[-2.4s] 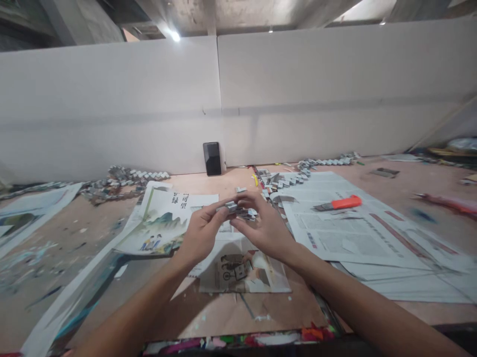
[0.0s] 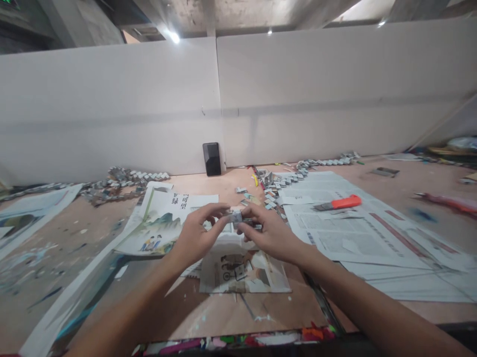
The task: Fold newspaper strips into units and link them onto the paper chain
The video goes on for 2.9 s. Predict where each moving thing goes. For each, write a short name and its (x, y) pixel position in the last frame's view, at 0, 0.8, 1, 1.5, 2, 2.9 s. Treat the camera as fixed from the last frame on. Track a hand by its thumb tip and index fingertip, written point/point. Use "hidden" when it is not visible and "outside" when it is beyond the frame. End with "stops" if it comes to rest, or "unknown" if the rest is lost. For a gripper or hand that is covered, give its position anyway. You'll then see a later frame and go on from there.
folded newspaper unit: (236, 216) (238, 231) (238, 233) (234, 229) (237, 222) (235, 226)
left hand: (229, 218)/(231, 214) (228, 228)/(231, 229) (227, 230)/(229, 231) (225, 226)/(226, 228) (228, 226)/(229, 222) (227, 222)/(229, 225)
right hand: (239, 226)/(237, 220) (239, 235)/(234, 233) (238, 237)/(235, 233) (239, 232)/(240, 234) (244, 226)/(245, 229) (238, 229)/(241, 235)

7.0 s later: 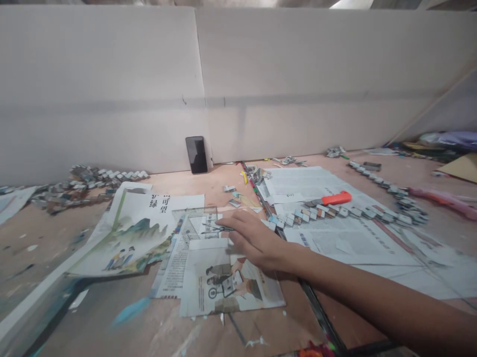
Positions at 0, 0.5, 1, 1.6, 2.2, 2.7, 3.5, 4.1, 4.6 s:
long zigzag paper chain: (358, 212) (359, 211) (351, 215) (321, 205) (316, 201) stops
folded newspaper unit: (224, 228) (246, 204) (235, 183) (236, 196) (240, 179) (237, 179) (232, 179) (228, 182) (226, 187)
right hand: (232, 235)/(218, 225) (237, 209)/(239, 201) (222, 194)/(232, 181) (233, 204)/(233, 203) (239, 183)/(241, 176) (233, 212)/(225, 215) (232, 174)/(234, 183) (231, 177)/(234, 184) (228, 187)/(233, 195)

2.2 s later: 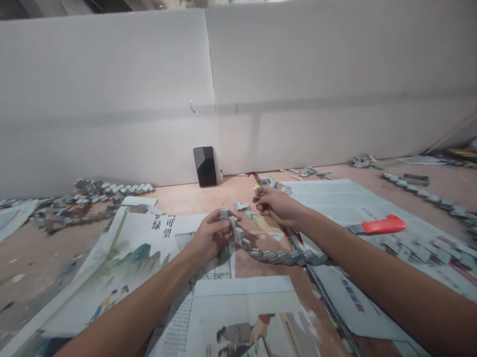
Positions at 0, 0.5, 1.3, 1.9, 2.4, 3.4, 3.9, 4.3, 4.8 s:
folded newspaper unit: (257, 199) (255, 200) (250, 202) (243, 204) (242, 211) (244, 206) (236, 212) stops
left hand: (233, 223)/(232, 217) (219, 212)/(216, 213) (214, 209)/(212, 215) (213, 206)/(217, 212) (213, 205)/(221, 211) (222, 209)/(225, 206) (221, 211)/(226, 213) (228, 212)/(229, 217) (233, 215)/(234, 215)
right hand: (257, 204)/(259, 196) (254, 253)/(244, 257) (250, 196)/(252, 207) (248, 199)/(252, 206) (243, 211)/(251, 221) (247, 208)/(255, 214) (237, 218)/(247, 231) (240, 219)/(232, 210) (243, 215)/(238, 214)

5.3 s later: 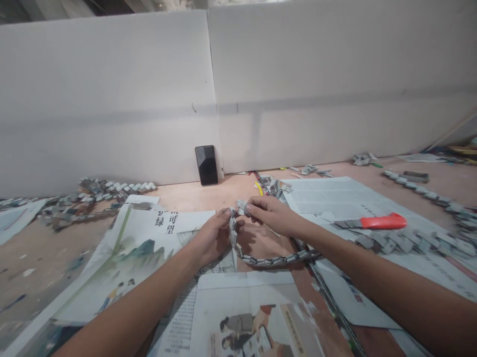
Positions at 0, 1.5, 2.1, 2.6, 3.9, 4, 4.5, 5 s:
long zigzag paper chain: (389, 242) (382, 241) (385, 241) (386, 242) (386, 241) (386, 242) (391, 244) (404, 246)
left hand: (233, 211)/(239, 211) (238, 214)/(241, 210) (247, 222)/(242, 211) (248, 224)/(243, 214) (250, 226)/(241, 205) (250, 224)/(239, 204) (248, 225)/(234, 202) (246, 232)/(235, 204)
right hand: (246, 206)/(250, 217) (244, 214)/(247, 216) (244, 206)/(248, 215) (249, 211)/(253, 216) (244, 208)/(244, 209) (243, 209)/(244, 210) (243, 209)/(253, 222) (246, 208)/(249, 219)

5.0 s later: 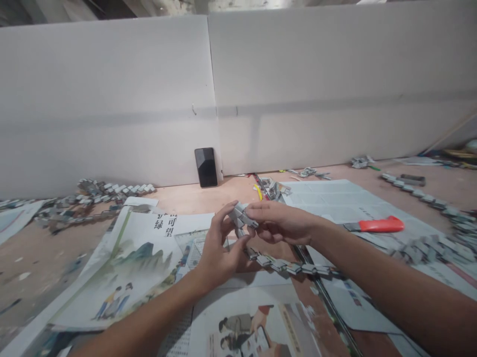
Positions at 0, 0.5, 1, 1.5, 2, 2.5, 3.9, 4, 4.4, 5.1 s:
right hand: (245, 212)/(248, 222) (246, 213)/(243, 214) (247, 213)/(244, 213) (246, 211)/(246, 210) (245, 211)/(246, 211) (243, 218)/(241, 210) (249, 213)/(252, 217) (249, 213)/(251, 217) (247, 212)/(246, 217) (244, 214)/(247, 213)

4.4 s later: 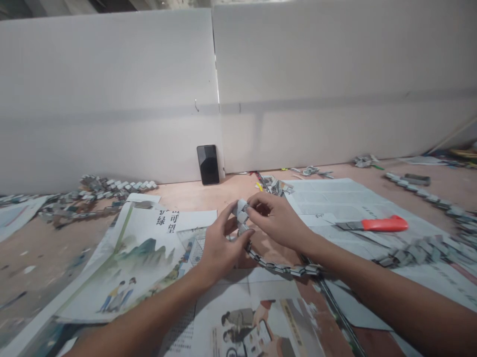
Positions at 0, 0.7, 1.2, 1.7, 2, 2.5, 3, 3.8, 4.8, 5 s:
long zigzag paper chain: (402, 254) (408, 255) (409, 255) (411, 255) (411, 255) (413, 256) (417, 253) (416, 252) (411, 246) (401, 246)
folded newspaper unit: (242, 210) (241, 208) (239, 207) (239, 208) (240, 208) (239, 207) (252, 209) (259, 215) (258, 235) (257, 234)
left hand: (253, 229)/(239, 202) (250, 226)/(236, 200) (250, 225)/(234, 198) (252, 227)/(233, 197) (252, 230)/(234, 198) (252, 230)/(236, 197) (260, 241)/(248, 209) (253, 219)/(253, 227) (263, 247)/(265, 249) (259, 247)/(266, 246)
right hand: (250, 209)/(249, 214) (247, 211)/(250, 210) (246, 207)/(253, 217) (243, 212)/(253, 219) (243, 210)/(254, 219) (245, 207)/(244, 210) (252, 199)/(251, 211) (262, 213)/(255, 213) (256, 212)/(252, 211) (249, 209)/(238, 199)

